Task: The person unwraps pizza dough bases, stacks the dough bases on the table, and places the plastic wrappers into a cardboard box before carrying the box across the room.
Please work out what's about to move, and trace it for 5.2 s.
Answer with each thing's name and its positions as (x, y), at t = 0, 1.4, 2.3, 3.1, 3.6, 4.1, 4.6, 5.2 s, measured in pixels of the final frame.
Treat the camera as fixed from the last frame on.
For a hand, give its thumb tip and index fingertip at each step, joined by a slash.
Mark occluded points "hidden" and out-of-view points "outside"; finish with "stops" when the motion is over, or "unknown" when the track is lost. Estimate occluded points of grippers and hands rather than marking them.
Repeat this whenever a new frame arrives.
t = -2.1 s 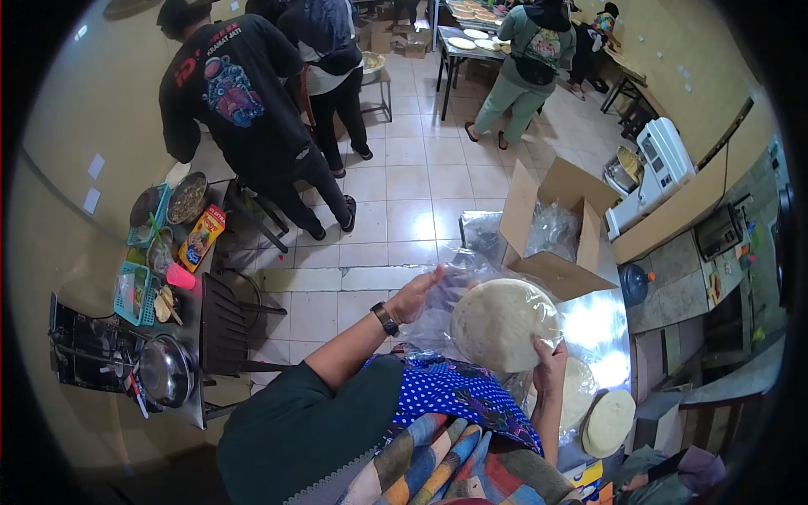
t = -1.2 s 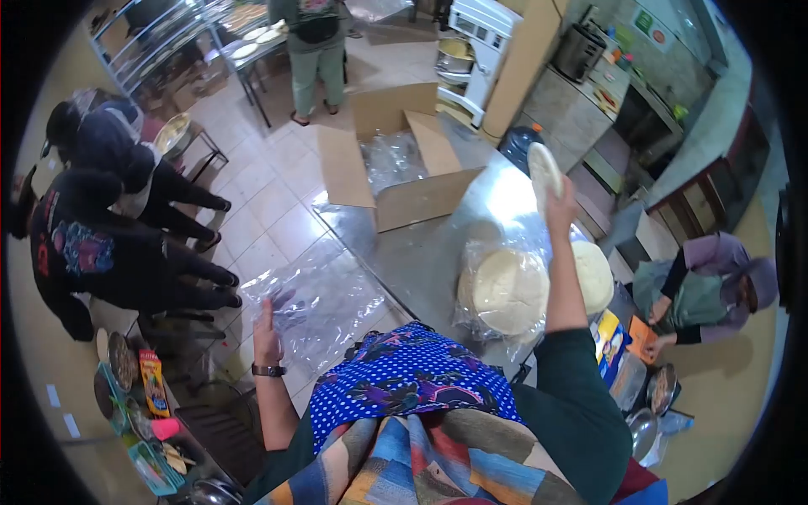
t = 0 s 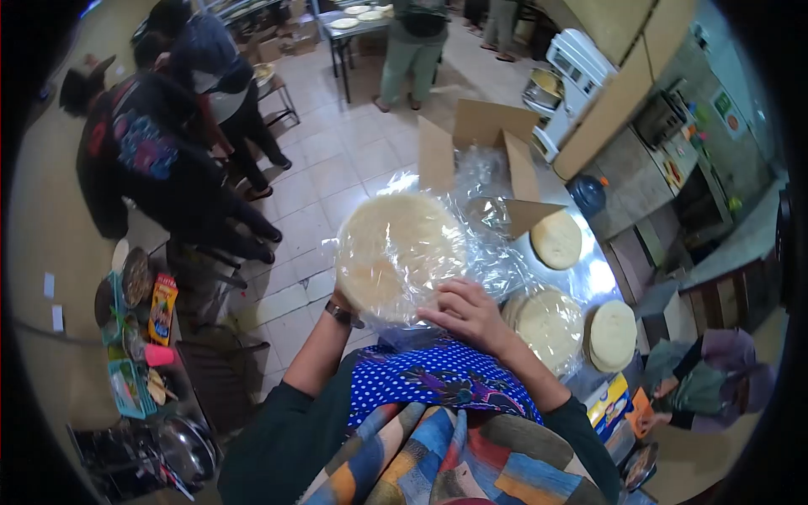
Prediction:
round pizza dough base: (401, 256) (396, 293) (373, 262) (376, 238) (407, 278) (403, 281) (364, 258) (316, 240)
bunch of clear plastic wrappers: (429, 259) (396, 299) (383, 277) (387, 259) (421, 286) (417, 290) (375, 278) (347, 242)
left hand: (356, 256)/(379, 245) (350, 275)/(372, 269) (337, 269)/(351, 261) (320, 259)/(342, 249) (362, 270)/(366, 263) (357, 270)/(360, 259) (317, 261)/(332, 255) (269, 261)/(285, 246)
right hand: (450, 317)/(427, 309) (432, 242)/(430, 236) (462, 259)/(469, 227) (474, 245)/(481, 229) (549, 271)/(525, 272) (481, 325)/(452, 246) (465, 292)/(459, 247) (495, 237)/(500, 239)

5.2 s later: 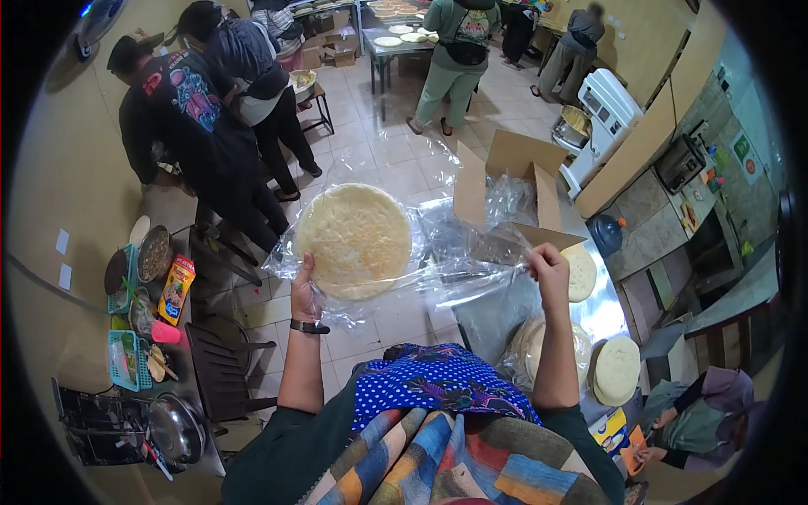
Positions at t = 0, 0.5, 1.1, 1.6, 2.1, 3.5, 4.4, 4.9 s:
round pizza dough base: (353, 241) (391, 264) (410, 277) (446, 296) (622, 283) (572, 279) stops
round pizza dough base: (555, 352) (555, 352) (555, 352) (555, 352) (555, 352) (357, 271) (405, 292) (395, 290)
bunch of clear plastic wrappers: (385, 246) (390, 278) (404, 285) (422, 293) (360, 267) (389, 273) (398, 291) (408, 290)
left hand: (305, 254)/(321, 243) (340, 266)/(351, 253) (359, 272)/(369, 261) (383, 264)/(396, 260) (298, 251)/(315, 245) (335, 274)/(357, 263) (338, 272)/(371, 269) (350, 273)/(374, 273)
right hand: (520, 258)/(524, 260) (453, 279)/(450, 263) (477, 267)/(472, 251) (470, 297)/(471, 274) (625, 288)/(630, 284) (393, 332)/(370, 318) (431, 251)/(434, 235) (507, 227)/(507, 215)

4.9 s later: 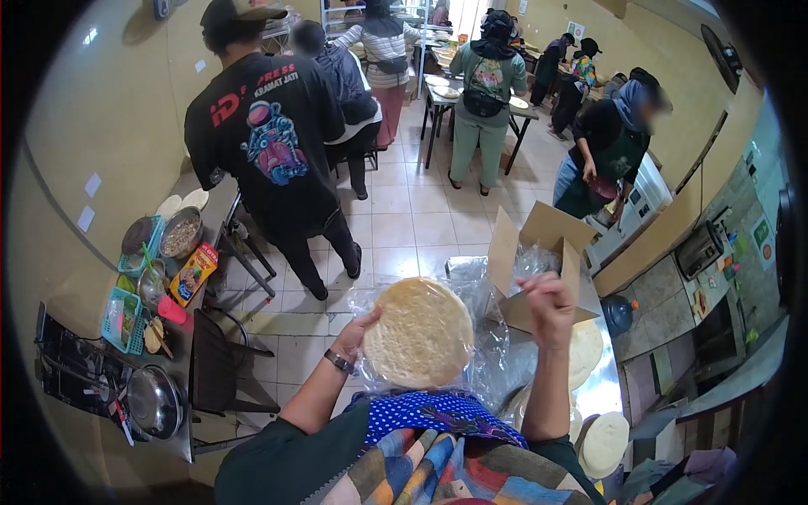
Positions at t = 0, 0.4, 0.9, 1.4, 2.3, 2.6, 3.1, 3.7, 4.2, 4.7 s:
round pizza dough base: (418, 332) (431, 316) (415, 326) (416, 328) (447, 343) (462, 347) (512, 358) (583, 361) stops
round pizza dough base: (563, 427) (563, 427) (563, 427) (563, 427) (563, 427) (563, 427) (563, 427) (563, 427) (584, 413) (425, 309)
bunch of clear plastic wrappers: (429, 335) (431, 308) (413, 320) (415, 323) (443, 334) (434, 336) (452, 331) (410, 318) (413, 317) (432, 314)
left hand: (380, 308)/(401, 313) (398, 303)/(400, 289) (367, 302)/(383, 298) (374, 307)/(382, 299) (418, 317)/(428, 314) (396, 301)/(415, 306) (408, 303)/(431, 313) (351, 280)/(365, 282) (373, 286)/(386, 294) (376, 298)/(399, 291)
right hand: (535, 295)/(537, 285) (471, 313)/(479, 310) (478, 324)/(482, 318) (485, 334)/(482, 323) (477, 351)/(484, 331) (496, 356)/(500, 341) (548, 372)/(552, 360) (572, 394)/(591, 385) (596, 405)/(606, 401) (451, 366)/(440, 356)

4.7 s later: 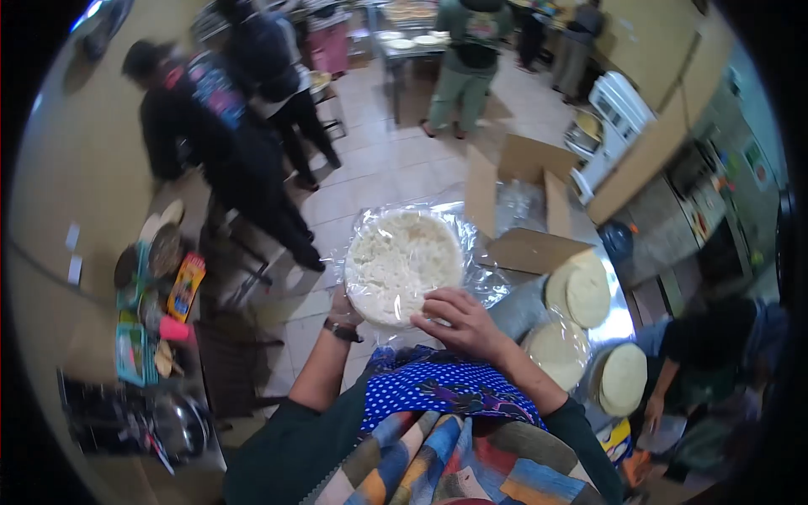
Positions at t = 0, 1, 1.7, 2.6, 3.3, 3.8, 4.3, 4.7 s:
round pizza dough base: (404, 268) (400, 276) (409, 303) (399, 300) (375, 291) (391, 295) (399, 297) (407, 302)
bunch of clear plastic wrappers: (414, 271) (394, 287) (413, 305) (405, 299) (374, 287) (387, 291) (396, 285) (401, 286)
left hand: (351, 266)/(374, 254) (331, 276)/(364, 270) (362, 289)/(380, 281) (352, 275)/(374, 275) (325, 272)/(347, 271) (342, 275)/(356, 269) (357, 279)/(365, 267) (364, 283)/(378, 274)
right hand: (439, 326)/(422, 317) (443, 272)/(453, 265) (440, 264)/(442, 253) (471, 277)/(464, 277) (460, 302)/(448, 297) (445, 292)/(450, 290) (455, 307)/(455, 291) (444, 300)/(447, 278)

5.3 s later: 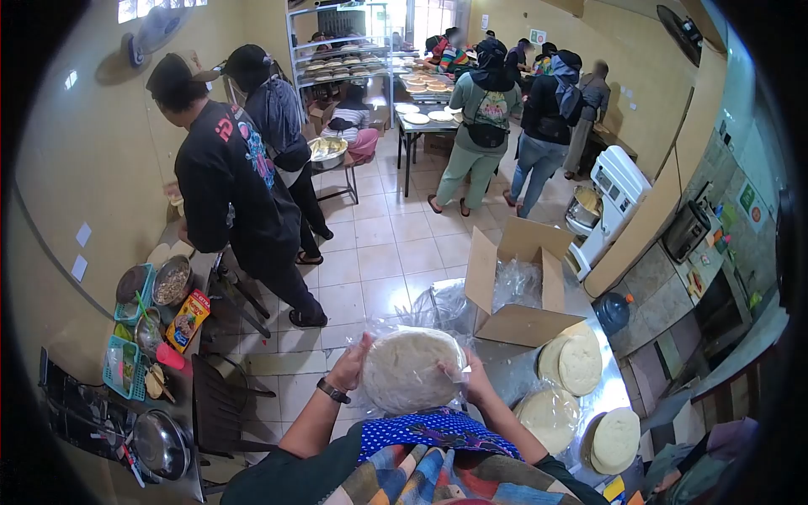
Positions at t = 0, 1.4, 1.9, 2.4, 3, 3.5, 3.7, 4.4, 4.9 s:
round pizza dough base: (412, 370) (580, 362) (577, 347) stops
round pizza dough base: (547, 419) (547, 419) (547, 419) (546, 392) (383, 358) (397, 371) (412, 357) (418, 363) (403, 361)
bunch of clear plastic wrappers: (404, 360) (395, 357) (389, 367) (391, 361) (411, 347) (406, 374) (414, 364) (417, 364) (400, 366)
left hand: (365, 337)/(388, 344) (342, 329)/(358, 330) (353, 336)/(364, 336) (367, 332)/(369, 329) (360, 345)/(378, 335) (369, 343)/(399, 343) (364, 339)/(389, 340) (367, 334)/(394, 337) (355, 336)/(381, 338)
right hand: (442, 365)/(445, 349) (602, 367)/(609, 358) (554, 389)/(572, 372) (560, 397)/(568, 386) (402, 400)/(394, 384) (420, 343)/(424, 324) (442, 331)/(450, 318) (450, 336)/(453, 327) (434, 381)/(445, 322)

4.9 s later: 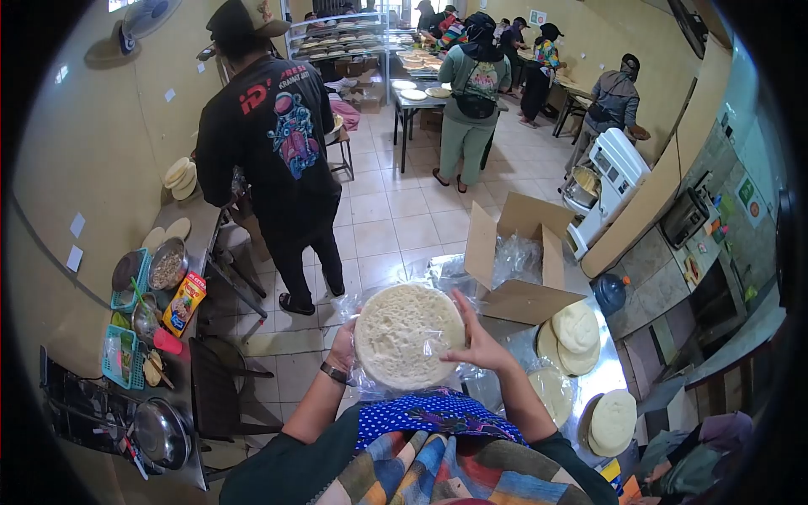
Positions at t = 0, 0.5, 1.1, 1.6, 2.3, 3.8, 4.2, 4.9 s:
round pizza dough base: (409, 336) (395, 324) (401, 325) (413, 316) (418, 332) (423, 340) (443, 330) (612, 313)
bunch of clear plastic wrappers: (404, 341) (398, 330) (400, 328) (407, 324) (419, 336) (413, 330) (388, 323) (408, 319)
left hand: (358, 311)/(385, 312) (346, 314)/(372, 310) (354, 316)/(377, 309) (347, 309)/(380, 305) (380, 336)/(384, 317) (380, 311)/(396, 315) (347, 292)/(379, 299) (354, 285)/(385, 295)
right hand: (442, 356)/(452, 295) (448, 360)/(444, 340) (448, 339)/(449, 325) (457, 328)/(460, 325) (486, 303)/(489, 302) (450, 335)/(455, 318) (473, 332)/(473, 312) (632, 329)/(637, 324)

